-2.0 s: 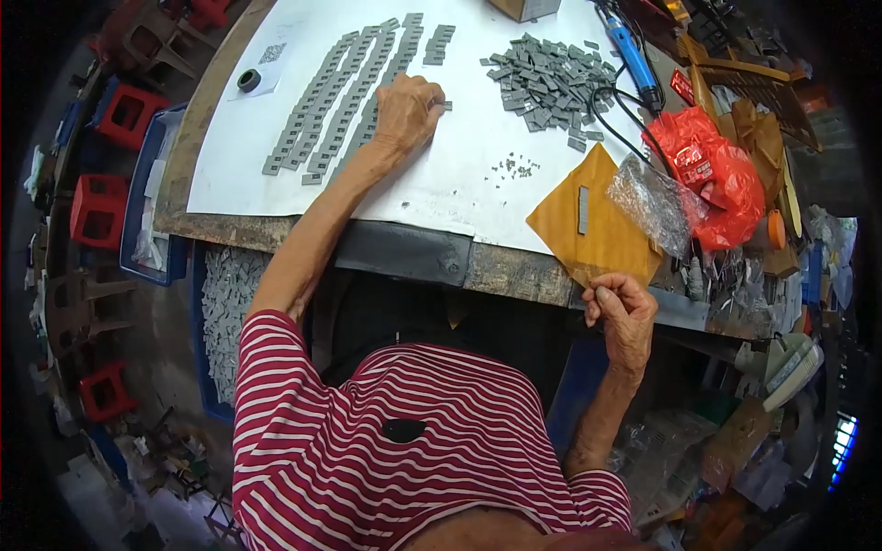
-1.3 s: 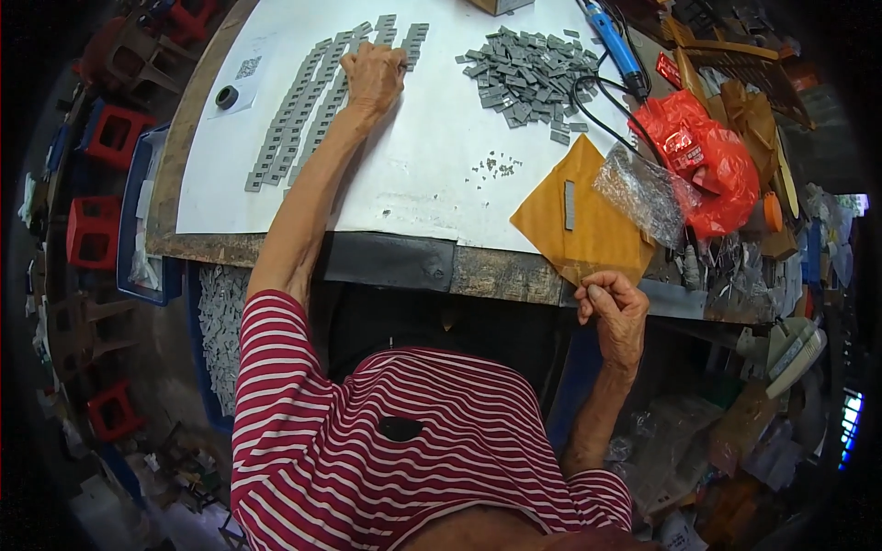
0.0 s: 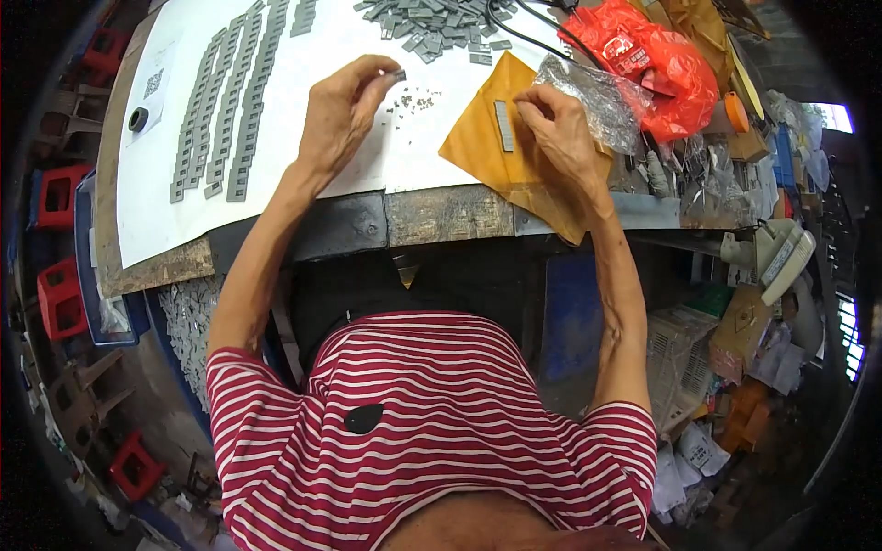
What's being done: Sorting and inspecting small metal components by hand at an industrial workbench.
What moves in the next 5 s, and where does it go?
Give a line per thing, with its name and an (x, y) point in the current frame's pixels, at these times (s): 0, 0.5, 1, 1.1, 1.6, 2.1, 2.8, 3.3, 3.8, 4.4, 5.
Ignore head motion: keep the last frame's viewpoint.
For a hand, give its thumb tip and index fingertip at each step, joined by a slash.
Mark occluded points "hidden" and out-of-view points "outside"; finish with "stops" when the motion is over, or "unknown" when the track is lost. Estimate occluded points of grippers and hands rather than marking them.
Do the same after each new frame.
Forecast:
small grey rectangular plate: (397, 76) (379, 149) (392, 156) (398, 160) stops
left hand: (392, 82)/(393, 73) (371, 156)/(377, 144) (383, 164)/(393, 152) (389, 167)/(398, 156) stops

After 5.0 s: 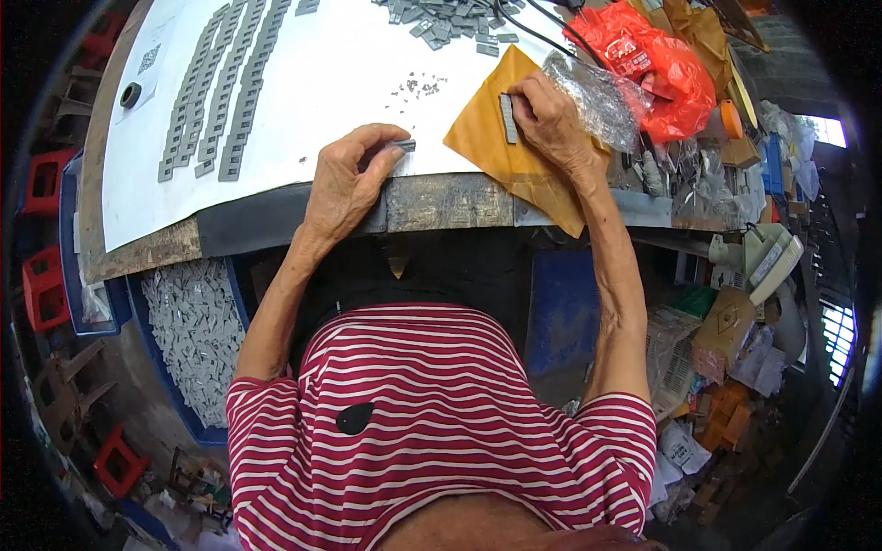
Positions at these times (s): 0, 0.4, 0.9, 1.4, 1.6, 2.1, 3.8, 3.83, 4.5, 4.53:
small grey rectangular plate: (404, 145) (404, 145) (415, 139) (451, 133) (451, 134) (448, 139) (447, 161) stops
tiny metal insert: hidden hidden (519, 97) (491, 122) (482, 126) (468, 135) hidden hidden hidden hidden
left hand: (396, 152)/(402, 141) (395, 154)/(402, 141) (411, 145)/(418, 132) (447, 137)/(456, 124) (451, 140)/(460, 124) (448, 144)/(458, 127) (443, 157)/(450, 142) (443, 158)/(451, 142) stops
right hand: (518, 98)/(519, 94) (521, 97)/(520, 92) (525, 104)/(530, 110) (501, 120)/(503, 133) (490, 124)/(493, 140) (478, 128)/(485, 142) (472, 153)/(461, 149) stops

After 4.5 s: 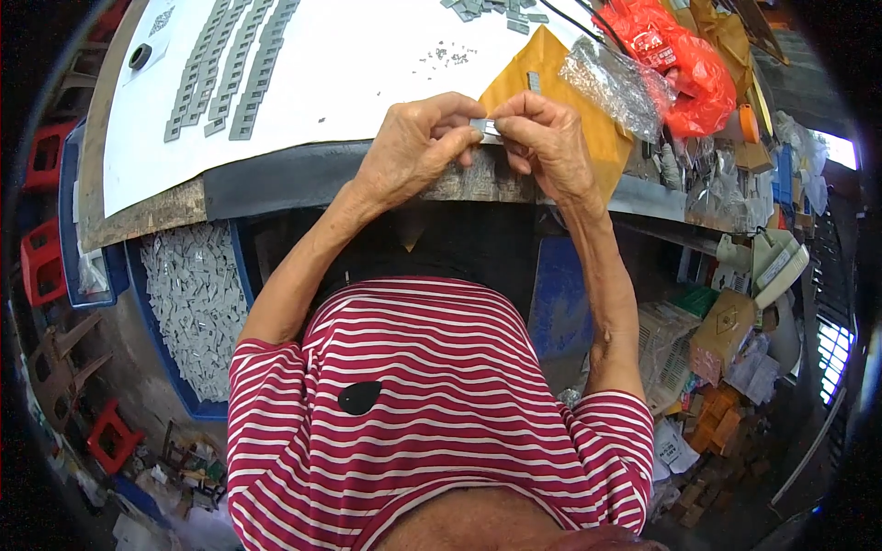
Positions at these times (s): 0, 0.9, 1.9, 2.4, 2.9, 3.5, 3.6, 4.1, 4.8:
small grey rectangular plate: (484, 128) (372, 10) outside outside outside stops
left hand: (473, 132)/(480, 120) (369, 19)/(364, 11) outside outside (352, 3)/outside (383, 34)/(393, 27) (385, 34)/(395, 27) (444, 5)/outside (448, 5)/outside
right hand: (502, 122)/(496, 123) (556, 136)/(539, 129) (588, 190)/(577, 178) (584, 195)/(578, 179) (568, 94)/(561, 92) (545, 78)/(542, 74) stops

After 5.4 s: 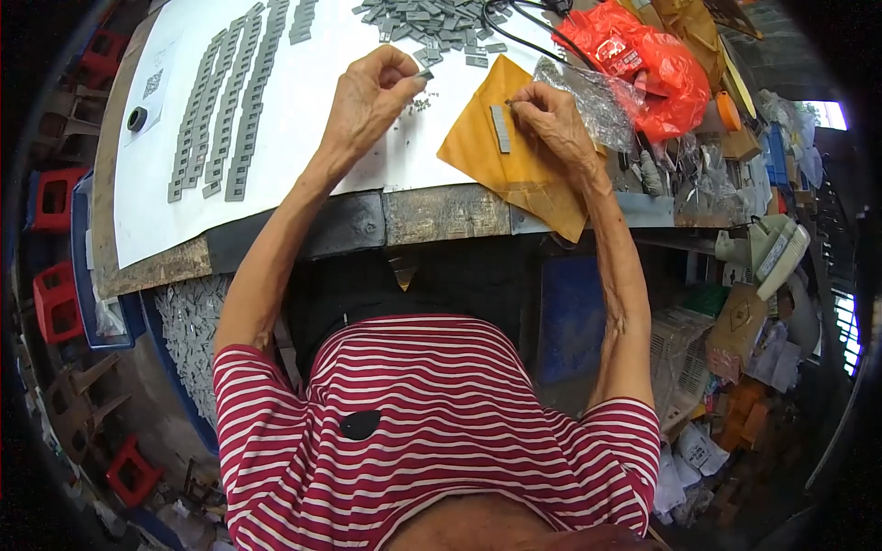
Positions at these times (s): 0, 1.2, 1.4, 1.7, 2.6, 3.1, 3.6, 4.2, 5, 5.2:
small grey rectangular plate: (425, 76) (458, 176) (458, 174) (458, 168) (460, 175) (458, 180) (455, 181) (462, 178) (335, 68) (323, 62)
tiny metal insert: (510, 102) (531, 137) (533, 134) (541, 135) (471, 177) hidden hidden hidden hidden hidden
left hand: (421, 83)/(413, 80) (450, 176)/(456, 168) (452, 173)/(459, 162) (452, 172)/(460, 159) (454, 178)/(460, 160) (453, 181)/(458, 165) (451, 183)/(458, 167) (453, 183)/(457, 168) (334, 73)/(330, 65) (320, 66)/(314, 59)
right hand: (519, 106)/(519, 109) (536, 134)/(533, 129) (538, 136)/(534, 129) (546, 135)/(541, 127) (478, 173)/(477, 162) (475, 179)/(473, 172) (472, 180)/(469, 175) (477, 170)/(475, 171) (523, 159)/(512, 150) (545, 178)/(534, 168)

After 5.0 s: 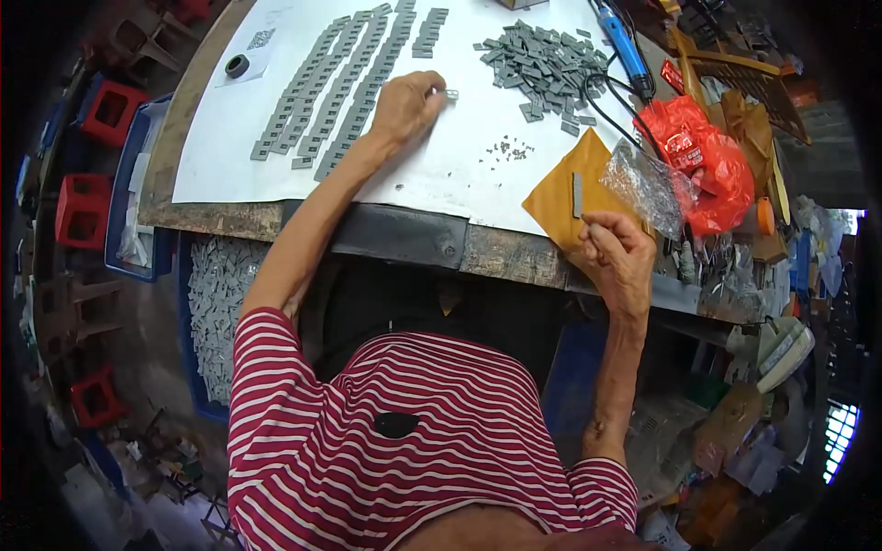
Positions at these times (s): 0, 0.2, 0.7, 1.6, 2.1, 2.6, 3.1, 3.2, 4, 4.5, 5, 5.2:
small grey rectangular plate: (449, 94) (437, 84) (433, 80) (419, 62) stops
small grey rectangular plate: hidden hidden hidden hidden hidden hidden (536, 110) (534, 109) (489, 180) (502, 204) (503, 212) (505, 213)
left hand: (447, 99)/(443, 89) (433, 86)/(428, 77) (426, 82)/(424, 73) (418, 67)/(421, 59) (470, 117)/(480, 110) (534, 111)/(521, 97) (531, 114)/(530, 98) (531, 115)/(529, 99) (503, 191)/(499, 176) (512, 216)/(512, 204) (512, 225)/(513, 213) (512, 227)/(515, 214)
right hand: (596, 228)/(587, 217) (608, 249)/(600, 238) (625, 263)/(620, 250) (610, 217)/(605, 212) (602, 212)/(604, 210) stops

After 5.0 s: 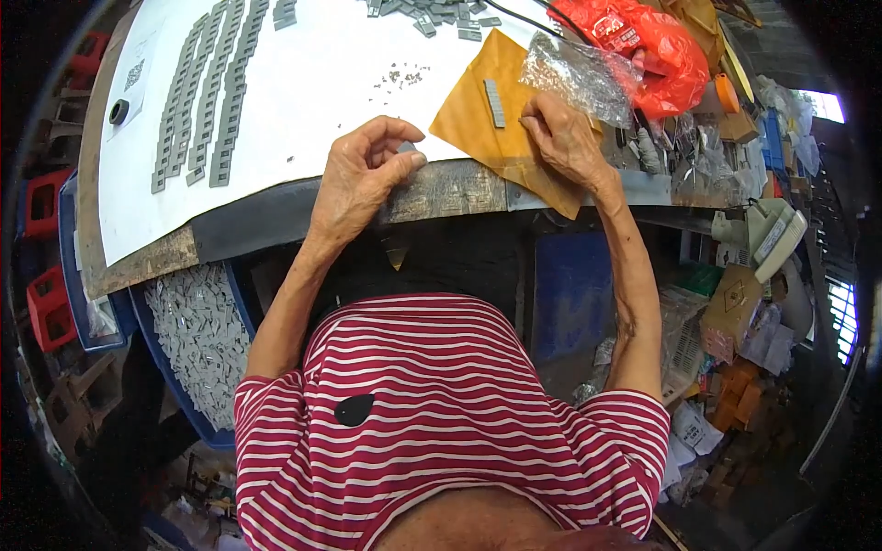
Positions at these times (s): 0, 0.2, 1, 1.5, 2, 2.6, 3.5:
small grey rectangular plate: (407, 147) (408, 148) (408, 151) (410, 152) (429, 153) (444, 136) (448, 148)
tiny metal insert: hidden hidden hidden hidden hidden (506, 132) (456, 148)
left hand: (419, 158)/(418, 144) (420, 161)/(422, 145) (422, 166)/(423, 149) (422, 166)/(423, 149) (424, 147)/(427, 132) (432, 133)/(439, 124) (435, 144)/(440, 135)
right hand: (530, 119)/(536, 114) (530, 121)/(537, 115) (531, 115)/(539, 111) (533, 117)/(536, 112) (532, 117)/(534, 112) (513, 133)/(508, 128) (461, 146)/(459, 139)

